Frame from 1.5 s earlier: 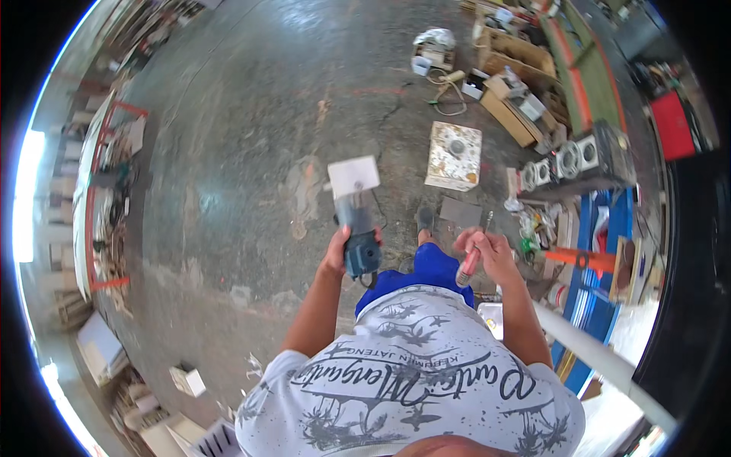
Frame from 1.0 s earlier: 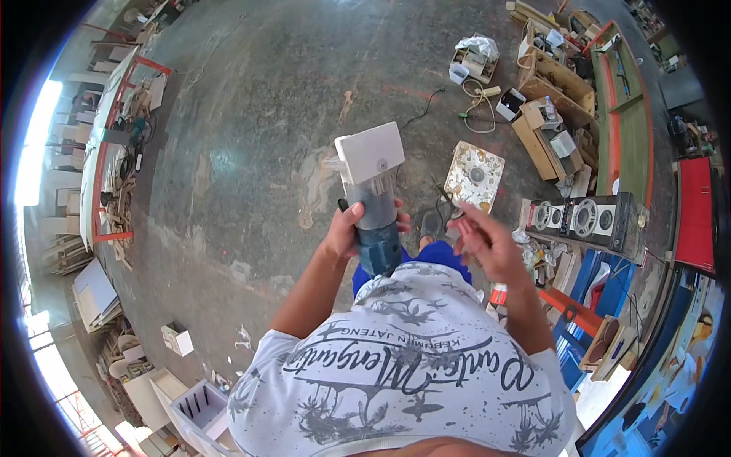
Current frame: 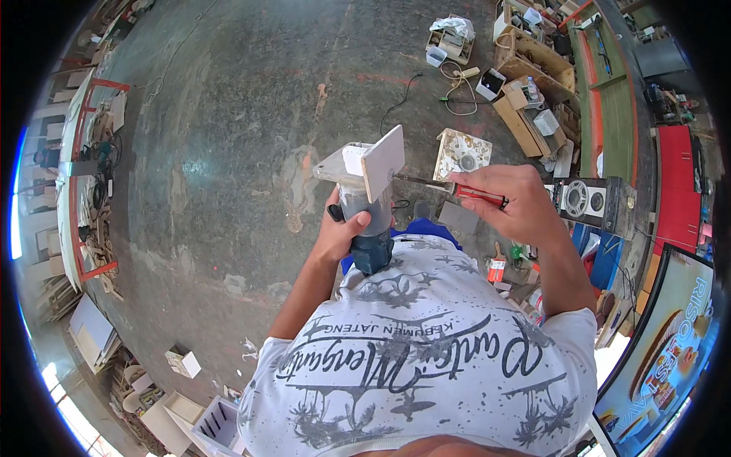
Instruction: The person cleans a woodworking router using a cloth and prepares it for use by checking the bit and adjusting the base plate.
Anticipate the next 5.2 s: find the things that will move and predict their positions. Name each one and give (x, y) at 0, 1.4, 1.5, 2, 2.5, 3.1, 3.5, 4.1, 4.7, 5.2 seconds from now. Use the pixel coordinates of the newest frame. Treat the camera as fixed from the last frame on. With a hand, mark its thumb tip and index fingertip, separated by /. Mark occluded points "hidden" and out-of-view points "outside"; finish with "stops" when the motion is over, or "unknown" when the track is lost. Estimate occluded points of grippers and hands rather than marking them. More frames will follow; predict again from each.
blue trim router with clear base: (368, 222) (366, 195) (367, 195) (368, 196) (369, 196) (364, 221) (356, 219) (355, 204) (356, 191) (355, 187)
red striped screwdriver: (461, 190) (465, 164) (465, 164) (465, 168) (466, 166) (455, 194) (439, 189) (448, 157) (447, 142) (455, 141)
white wooden router edge guide: (380, 162) (391, 138) (391, 136) (393, 138) (394, 140) (394, 159) (373, 158) (369, 145) (366, 128) (371, 126)
left hand: (367, 215)/(375, 186) (372, 184)/(374, 162) (372, 183)/(375, 162) unknown
right hand: (470, 202)/(455, 177) (476, 177)/(460, 154) (476, 175)/(461, 153) (472, 180)/(462, 158) (474, 179)/(462, 156) (466, 205)/(450, 181) (460, 200)/(440, 176) (484, 144)/(475, 136) (486, 146)/(482, 126) (487, 160)/(488, 133)

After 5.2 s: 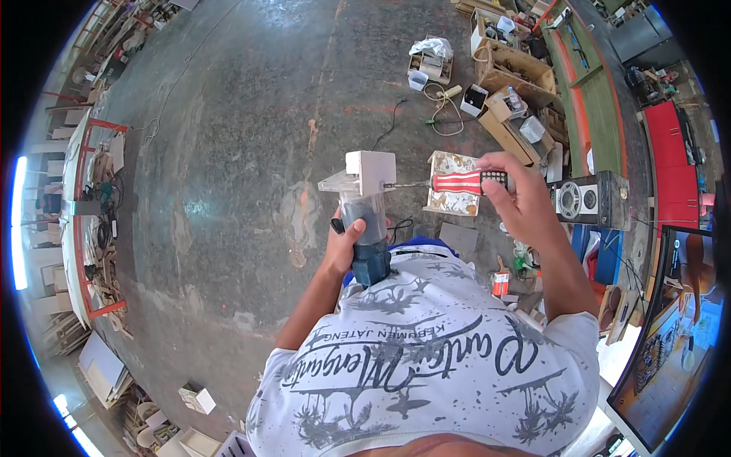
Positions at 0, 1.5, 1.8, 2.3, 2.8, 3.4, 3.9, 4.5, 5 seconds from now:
blue trim router with clear base: (364, 231) (373, 227) (375, 226) (374, 226) (373, 226) (375, 227) (377, 224) stops
red striped screwdriver: (452, 183) (467, 180) stops
white wooden router edge guide: (373, 173) (386, 167) (390, 168) (387, 166) (386, 167) (390, 167) (405, 179) stops
left hand: (360, 221)/(375, 209) (368, 214)/(384, 205) (371, 214)/(388, 207) (367, 212)/(385, 206) (368, 214)/(382, 204) (371, 213)/(381, 205) (375, 211)/(387, 206) (375, 209)/(385, 200) (377, 206)/(384, 196)
right hand: (483, 196)/(481, 171) (498, 192)/(497, 164) (504, 185)/(505, 157) (501, 191)/(500, 166) (499, 191)/(496, 165) (497, 193)/(494, 171) (497, 196)/(499, 165) (500, 185)/(498, 170) (506, 184)/(502, 172)

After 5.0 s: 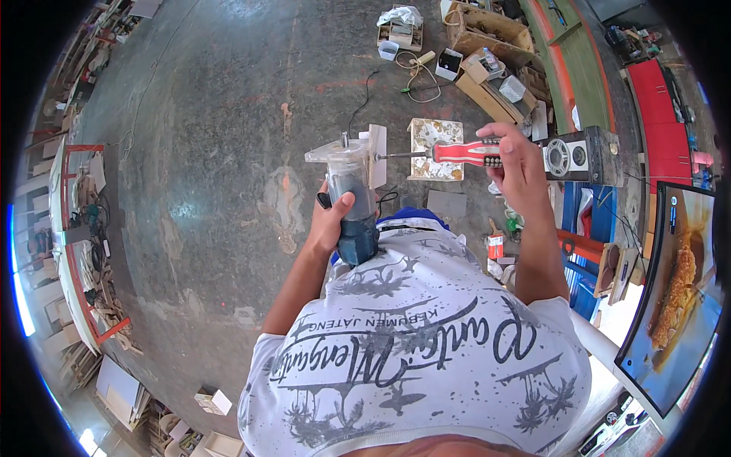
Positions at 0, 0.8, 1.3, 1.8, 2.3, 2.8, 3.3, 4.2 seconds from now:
blue trim router with clear base: (352, 207) (323, 223) (291, 218) (302, 96) outside outside outside outside
red striped screwdriver: (450, 153) (408, 152) (349, 148) (380, 15) outside outside outside outside
white wooden router edge guide: (377, 155) (340, 171) (302, 168) (327, 63) outside outside outside outside
left hand: (349, 193)/(359, 180) (316, 217)/(332, 199) (274, 206)/(308, 206) (292, 72)/(320, 92) outside/(353, 8) outside outside outside
right hand: (490, 153)/(484, 140) (443, 153)/(444, 125) (376, 146)/(375, 126) (402, 22)/(405, 10) outside outside outside outside

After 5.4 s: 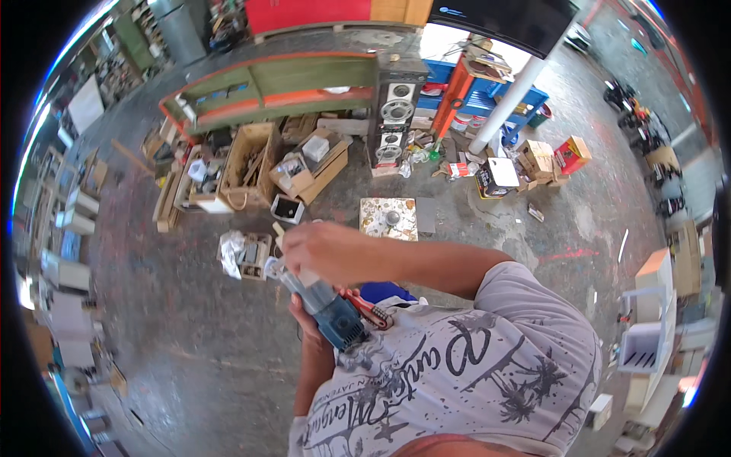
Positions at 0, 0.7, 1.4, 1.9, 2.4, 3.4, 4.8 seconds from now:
red striped screwdriver: (367, 308) (357, 327) (360, 328) (357, 327) (360, 328) (359, 315) (361, 322)
white wooden router edge guide: (304, 272) (302, 272) (306, 275) (303, 274) (306, 274) (304, 257) (305, 264)
left hand: (285, 294)/(330, 281) (293, 305)/(333, 288) (296, 306)/(333, 287) (294, 308)/(331, 286) (296, 308)/(335, 285) (290, 297)/(335, 282) (292, 305)/(337, 293)
right hand: (306, 278)/(302, 271) (297, 288)/(296, 282) (302, 289)/(299, 286) (304, 288)/(298, 284) (306, 286)/(301, 284) (307, 283)/(299, 271) (299, 287)/(298, 278)

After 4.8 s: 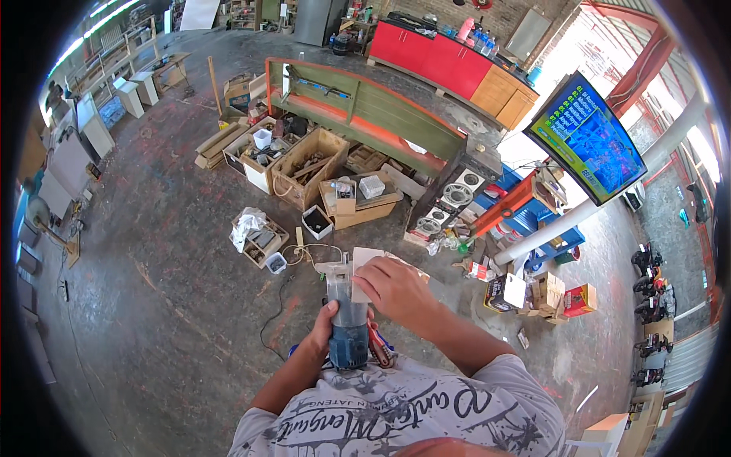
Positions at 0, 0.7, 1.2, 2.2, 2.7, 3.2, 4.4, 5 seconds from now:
blue trim router with clear base: (347, 319) (345, 322) (346, 323) (346, 333) (338, 334) (338, 343) (328, 333) (327, 333)
red striped screwdriver: (379, 346) (373, 347) (375, 349) (374, 357) (368, 356) (373, 366) (364, 355) (364, 355)
white wooden router edge guide: (365, 272) (361, 276) (361, 279) (360, 289) (348, 288) (347, 297) (337, 284) (339, 286)
left hand: (329, 301)/(368, 312) (329, 303)/(367, 308) (329, 307)/(367, 306) (326, 316)/(366, 313) (317, 317)/(356, 313) (317, 326)/(358, 326) (304, 320)/(347, 312) (304, 320)/(344, 308)
right hand: (358, 286)/(362, 279) (356, 287)/(358, 279) (358, 290)/(356, 278) (355, 298)/(357, 285) (345, 297)/(349, 272) (343, 307)/(342, 294) (341, 290)/(345, 277) (341, 297)/(341, 288)

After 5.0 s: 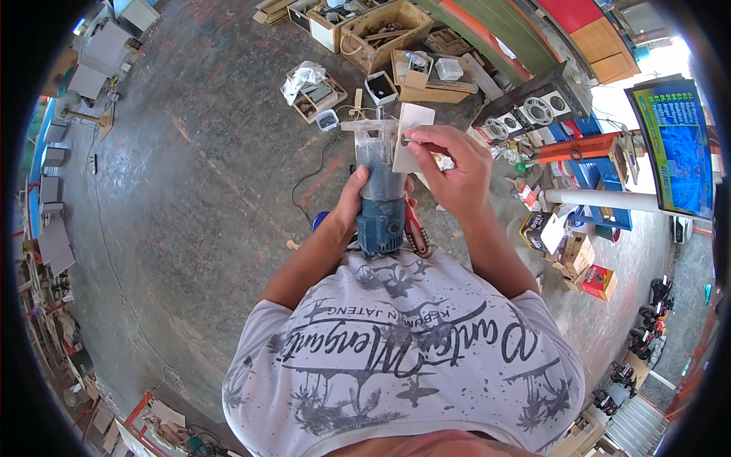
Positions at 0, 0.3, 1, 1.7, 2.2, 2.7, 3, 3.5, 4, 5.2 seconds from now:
blue trim router with clear base: (379, 192) (381, 193) (381, 193) (384, 193) (381, 192) (382, 193) (347, 187) (271, 125) (267, 60) (284, 6)
red striped screwdriver: (416, 231) (416, 231) (415, 232) (416, 231) (415, 231) (418, 230) (390, 216) (312, 131) (298, 63) (320, 13)
white wooden router edge guide: (412, 137) (412, 139) (408, 136) (406, 138) (406, 138) (429, 143) (451, 145) (453, 168) (404, 78) hidden
left hand: (356, 168)/(407, 168) (360, 165)/(405, 169) (360, 164)/(404, 171) (364, 164)/(408, 171) (360, 163)/(404, 171) (361, 164)/(409, 170) (310, 163)/(359, 142) (242, 120)/(272, 101) (238, 54)/(263, 47) outside/(282, 1)
right hand: (412, 150)/(417, 139) (413, 149)/(415, 142) (409, 152)/(410, 144) (411, 148)/(402, 125) (416, 150)/(400, 125) (439, 141)/(438, 126) (466, 146)/(467, 133) (460, 169)/(463, 169) (407, 79)/(410, 80) (374, 48)/(374, 51)

